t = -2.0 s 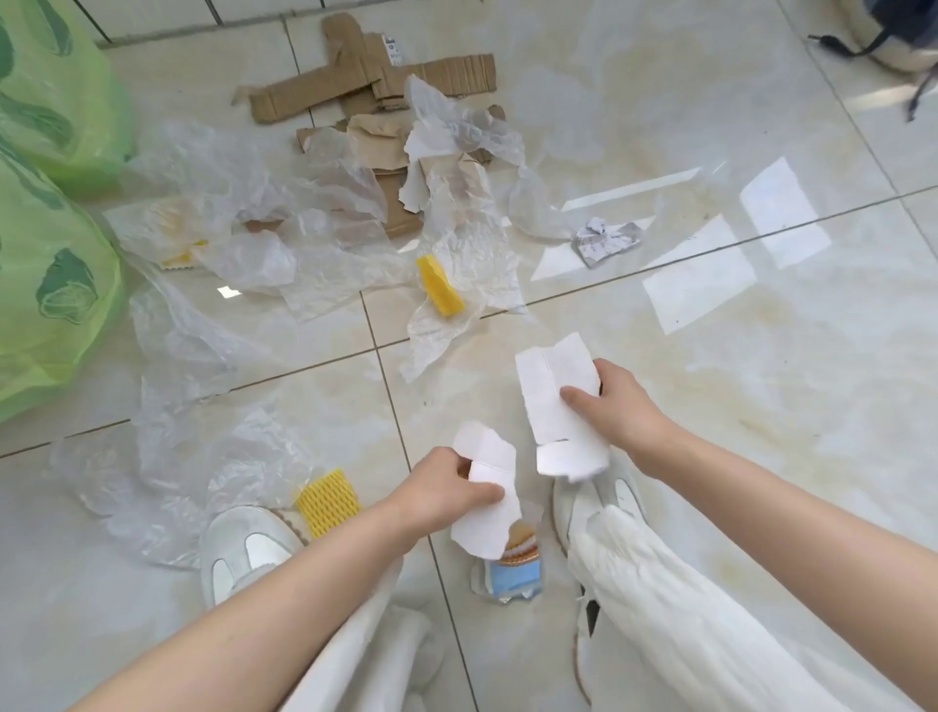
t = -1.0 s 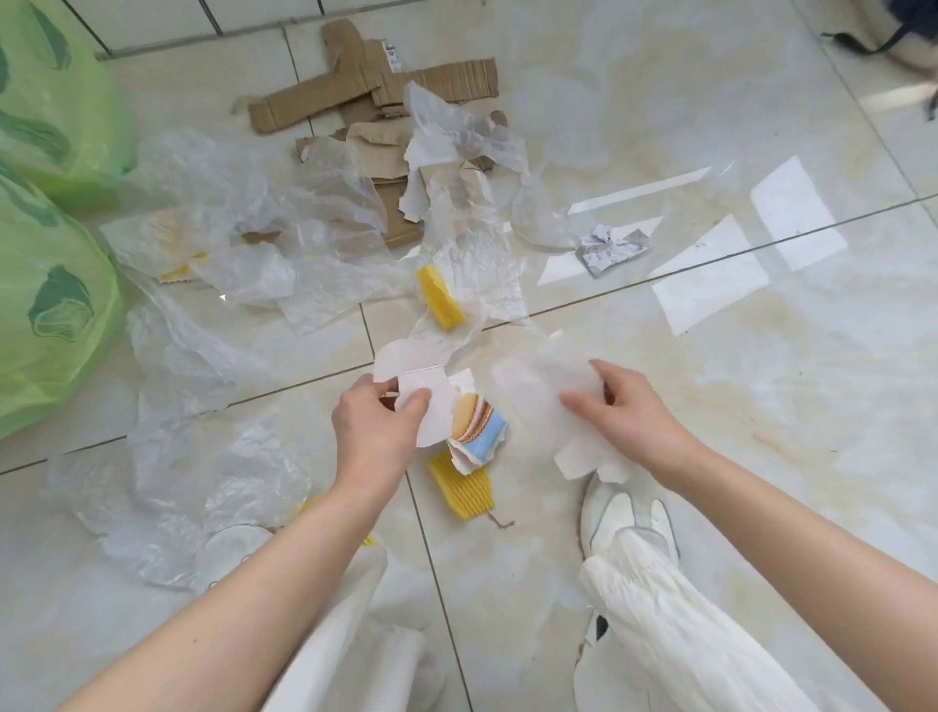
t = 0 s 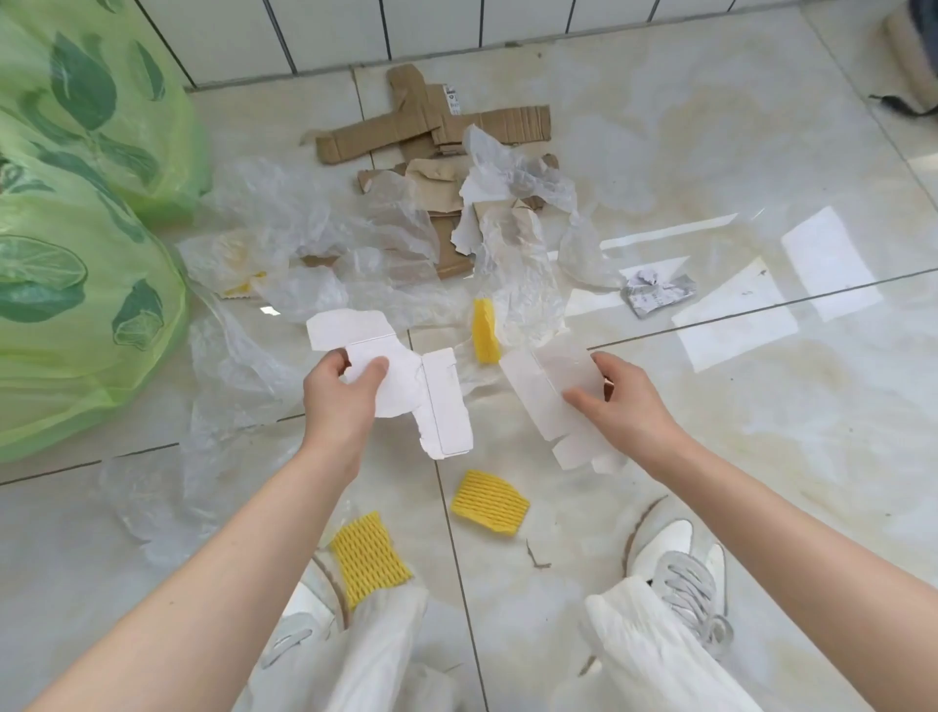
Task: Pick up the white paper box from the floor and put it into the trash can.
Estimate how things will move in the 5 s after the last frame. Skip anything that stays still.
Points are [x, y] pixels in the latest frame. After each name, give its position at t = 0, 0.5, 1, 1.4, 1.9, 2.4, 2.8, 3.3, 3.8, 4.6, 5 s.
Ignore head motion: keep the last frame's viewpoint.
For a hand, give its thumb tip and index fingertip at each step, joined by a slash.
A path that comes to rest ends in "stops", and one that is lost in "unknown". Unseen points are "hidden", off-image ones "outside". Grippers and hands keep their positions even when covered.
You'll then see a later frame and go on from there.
torn white paper box piece: [384, 370] [412, 358] [454, 352] [447, 270] [465, 209] [493, 231] [486, 219] [489, 231] [472, 228] [351, 217] [349, 251]
flat white paper box panel: [560, 399] [515, 395] [557, 353] [651, 311] [640, 322] [613, 336] [586, 230] [604, 254] [544, 247] [547, 251] [492, 275]
blue printed paper box piece: [446, 404] [469, 413] [506, 366] [468, 311] [475, 251] [505, 270] [503, 252] [500, 269] [491, 270] [359, 258] [360, 289]
crumpled paper ball: [657, 291] [657, 291] [657, 291] [654, 283] [652, 273] [612, 289] [610, 180] hidden hidden [560, 191] [498, 223]
rounded white paper scrap: [476, 206] [476, 206] [476, 206] [476, 206] hidden hidden hidden hidden hidden [393, 251] [399, 278]
left hand: [379, 359]/[379, 347] [415, 352]/[420, 335] [459, 357]/[460, 339] [450, 269]/[445, 261] [471, 206]/[463, 205] [500, 224]/[490, 221] [492, 210]/[481, 212] [491, 226]/[486, 224] [473, 222]/[474, 216] [335, 211]/[334, 205] [336, 242]/[335, 237]
right hand: [569, 389]/[574, 384] [522, 378]/[526, 364] [569, 342]/[570, 327] [668, 301]/[656, 300] [654, 304]/[651, 288] [635, 323]/[626, 316] [616, 220]/[606, 212] [624, 240]/[624, 235] [544, 229]/[540, 221] [549, 240]/[546, 228] [494, 268]/[497, 259]

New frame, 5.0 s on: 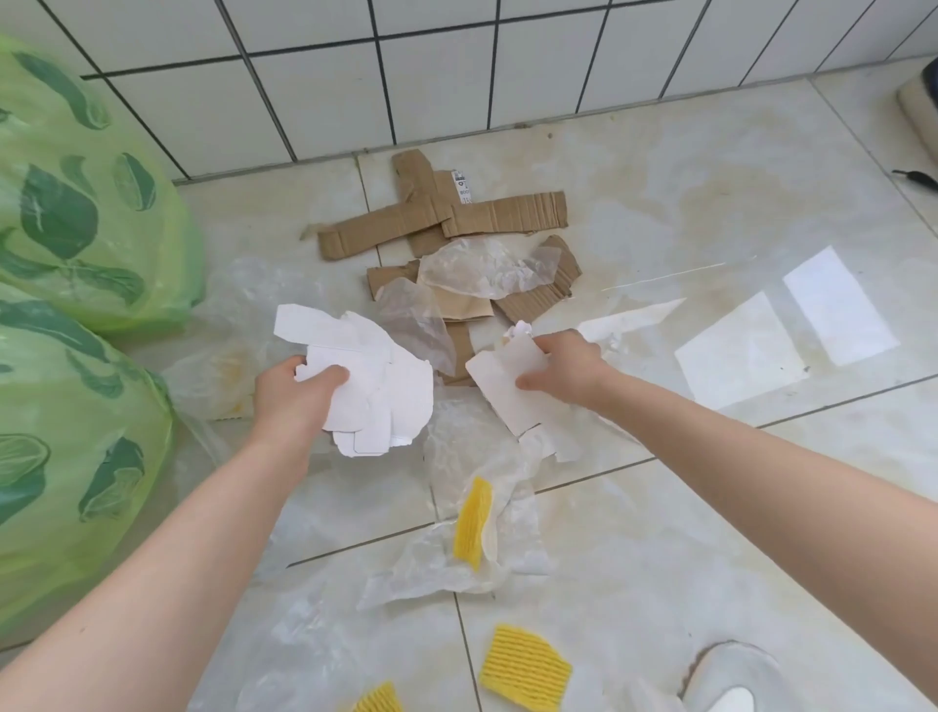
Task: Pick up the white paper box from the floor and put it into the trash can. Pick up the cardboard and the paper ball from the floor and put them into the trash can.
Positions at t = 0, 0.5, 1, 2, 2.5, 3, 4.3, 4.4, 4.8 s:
torn white paper box piece: [356, 379] [327, 400] [238, 409] outside outside outside hidden hidden hidden
flat white paper box panel: [513, 386] [525, 379] [484, 331] outside outside outside outside stops
blue printed paper box piece: [369, 430] [347, 456] [271, 476] outside outside outside outside stops
crumpled paper ball: [519, 332] [512, 310] [503, 280] hidden hidden hidden outside stops
rounded white paper scrap: [410, 393] [378, 416] [281, 432] hidden hidden hidden hidden hidden hidden
left hand: [341, 368]/[340, 365] [313, 390]/[312, 388] [216, 397]/[214, 390] outside outside outside [357, 451]/[357, 435] [367, 461]/[371, 433] [379, 494]/[363, 432]
right hand: [515, 380]/[517, 367] [542, 359]/[554, 368] [515, 317]/[530, 345] outside outside outside [555, 431]/[544, 436] [543, 408]/[535, 415] [441, 403]/[423, 388]

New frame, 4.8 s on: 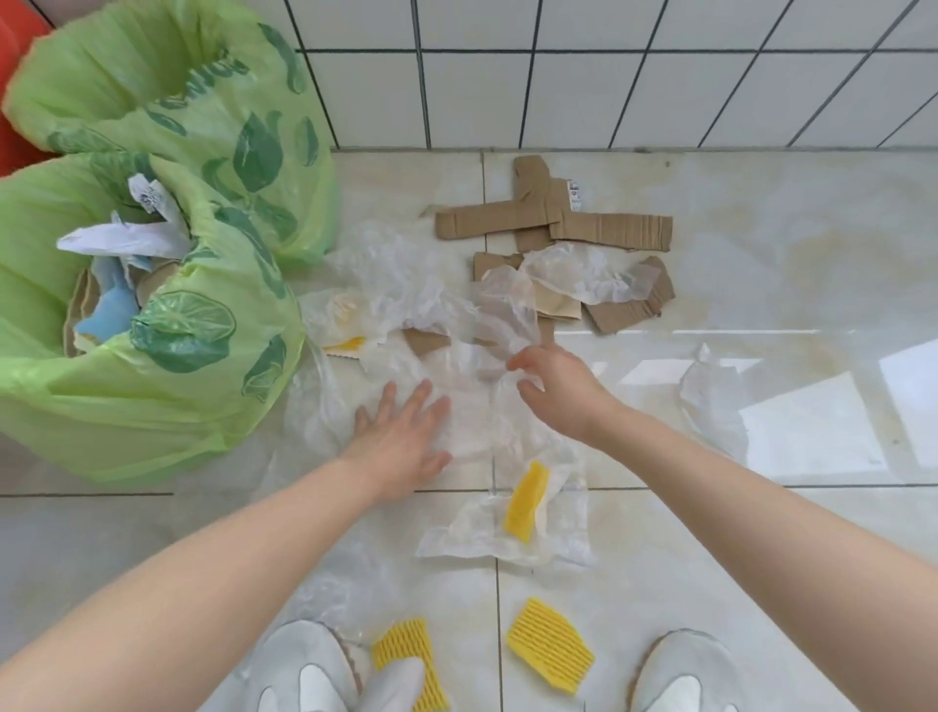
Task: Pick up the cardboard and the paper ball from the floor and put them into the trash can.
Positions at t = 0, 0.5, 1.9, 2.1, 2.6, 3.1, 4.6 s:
small white and yellow carton scrap: [340, 326] [340, 326] [413, 402] [415, 410] [420, 389] [446, 300] [540, 350]
small brown cardboard scrap: [425, 341] [425, 341] [423, 304] [434, 328] [458, 343] [587, 319] [578, 268]
thin clear plastic film: [498, 311] [500, 296] [517, 287] stops
left hand: [450, 450]/[445, 393] [377, 389]/[377, 345] [388, 423]/[412, 371] [408, 432]/[405, 388] [424, 355]/[414, 363] [422, 271]/[431, 275] [534, 327]/[518, 321]
right hand: [525, 381]/[510, 365] [475, 348]/[446, 312] [436, 335]/[422, 304] [439, 344]/[443, 319] [488, 349]/[479, 340] [595, 338]/[602, 345] [588, 293]/[582, 258]

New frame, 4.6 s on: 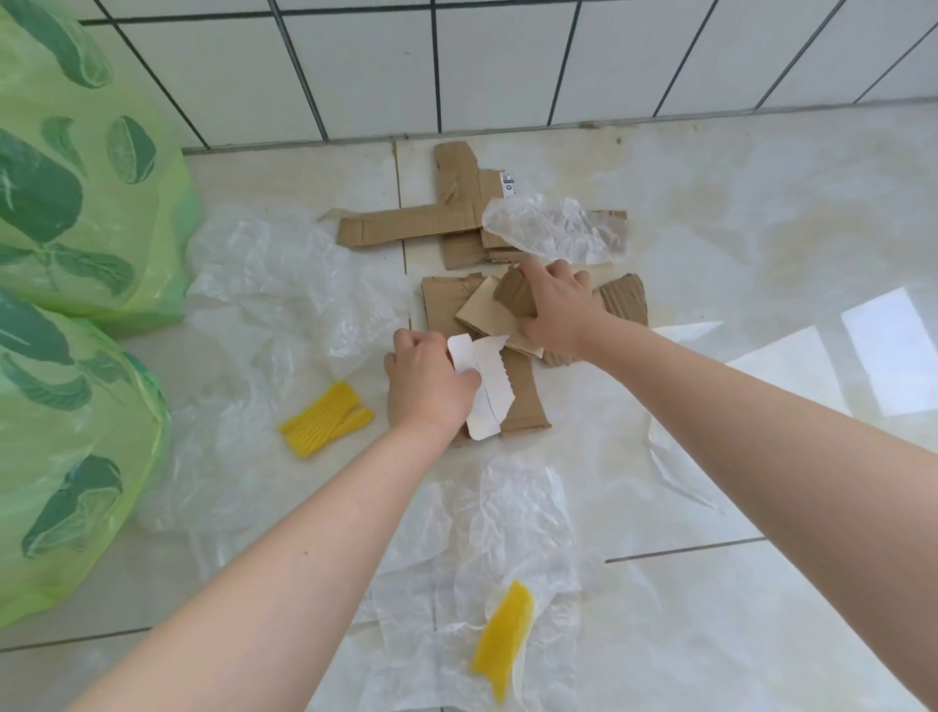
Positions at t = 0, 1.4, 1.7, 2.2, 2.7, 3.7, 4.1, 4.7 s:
small white and yellow carton scrap: [484, 385] [450, 386] [431, 384] [224, 387] outside outside hidden hidden
small brown cardboard scrap: [516, 291] [582, 340] [572, 332] [427, 363] [45, 452] hidden hidden hidden
large brown cardboard piece: [491, 360] [464, 362] [450, 365] [251, 340] outside outside outside outside
light tan cardboard piece: [495, 314] [600, 371] [555, 374] [349, 426] outside outside stops
dark corrugated cardboard piece: [620, 301] [548, 356] [538, 317] [397, 298] [128, 263] hidden hidden hidden
left hand: [467, 370]/[448, 362] [447, 380]/[425, 348] [427, 381]/[414, 346] [213, 389]/[197, 353] outside outside outside [316, 447]/[340, 434]
right hand: [531, 318]/[522, 272] [592, 362]/[578, 321] [561, 366]/[580, 339] [394, 372]/[362, 359] [18, 436]/outside outside outside [472, 370]/[460, 367]

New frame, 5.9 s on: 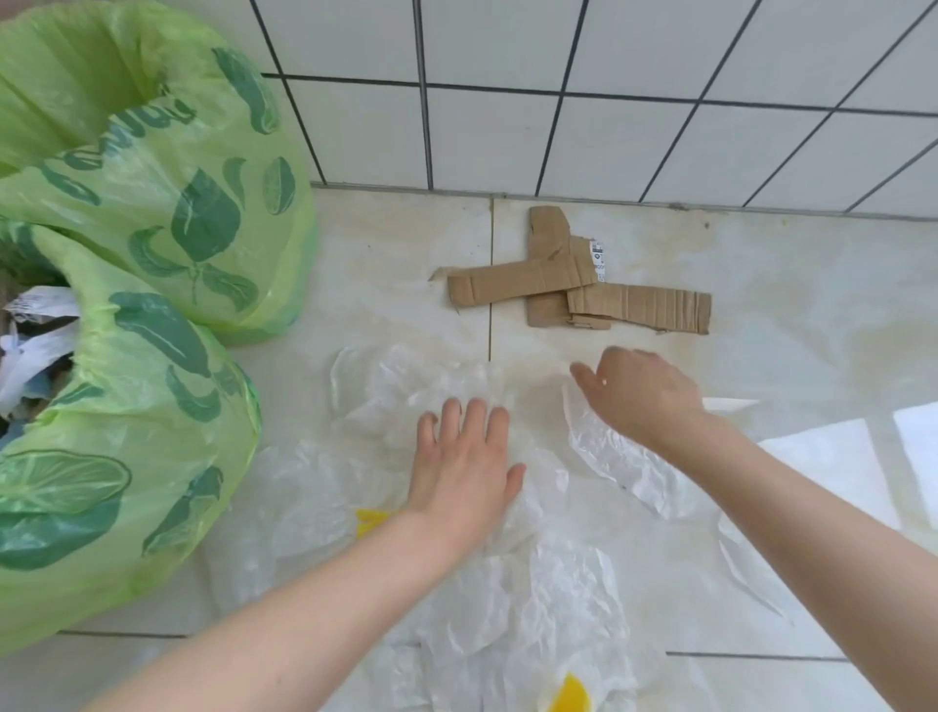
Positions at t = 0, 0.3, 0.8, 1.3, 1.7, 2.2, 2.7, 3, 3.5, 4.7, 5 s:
long cardboard strip: [516, 280] [516, 280] [528, 294] [490, 254] [515, 276] [498, 297] [442, 445] [349, 589] outside hidden hidden
creased cardboard strip: [642, 305] [642, 304] [622, 344] [603, 285] [599, 295] [584, 321] [556, 478] [505, 605] [180, 519] outside outside
cardboard piece with label: [557, 261] [557, 261] [557, 261] [557, 261] [556, 283] [536, 304] [496, 452] [428, 578] [71, 590] outside hidden
thin clear plastic film: [454, 411] [478, 457] stops
left hand: [514, 474]/[486, 432] [503, 359]/[496, 304] [517, 312]/[503, 265] [500, 265]/[490, 265] [528, 283]/[516, 282] [514, 312]/[509, 301] [473, 466]/[460, 422] [389, 602]/[388, 556] [27, 576]/outside outside unknown
right hand: [581, 358]/[605, 377] [619, 321]/[618, 282] [629, 361]/[616, 320] [585, 258]/[605, 277] [559, 273]/[599, 280] [548, 304]/[569, 309] [502, 452]/[527, 430] [480, 553]/[473, 529] [177, 479]/[181, 431] outside outside

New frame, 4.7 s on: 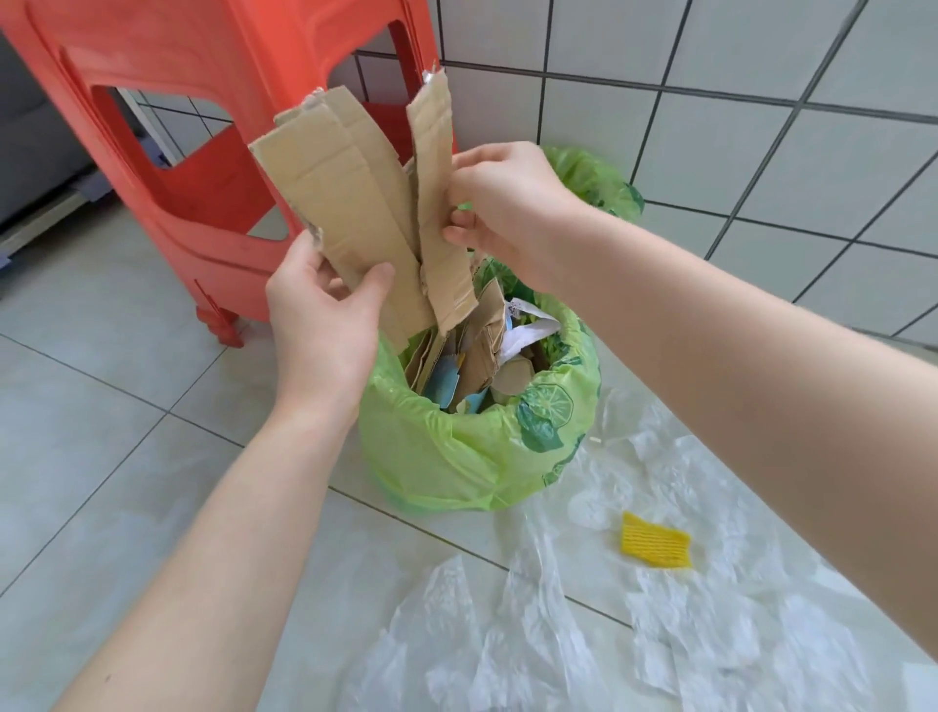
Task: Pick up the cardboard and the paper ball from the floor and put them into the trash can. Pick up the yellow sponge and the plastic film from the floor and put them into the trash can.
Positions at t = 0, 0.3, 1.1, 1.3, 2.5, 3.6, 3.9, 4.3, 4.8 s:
long cardboard strip: [344, 220] [309, 206] [473, 319] [483, 337] [491, 348] stops
creased cardboard strip: [440, 203] [409, 192] [522, 322] [516, 347] [503, 347] stops
cardboard piece with label: [384, 183] [354, 162] [499, 325] [500, 344] stops
yellow foam net: hidden hidden hidden hidden outside outside [609, 680] [530, 643] [552, 661]
clear plastic film sheet: outside outside outside outside outside outside outside [779, 707] outside
long clear plastic film: [484, 631] [484, 631] [484, 631] [484, 631] [484, 631] [484, 631] [484, 631] [520, 613] [525, 624]
left hand: [391, 267]/[377, 238] [360, 262]/[348, 230] [515, 360]/[500, 291] [517, 383]/[491, 324] outside outside outside/[645, 701] outside/[542, 623] [572, 682]/[555, 661]
right hand: [451, 194]/[429, 172] [421, 186]/[404, 163] [525, 269]/[530, 261] [517, 296]/[521, 289] outside outside outside outside outside

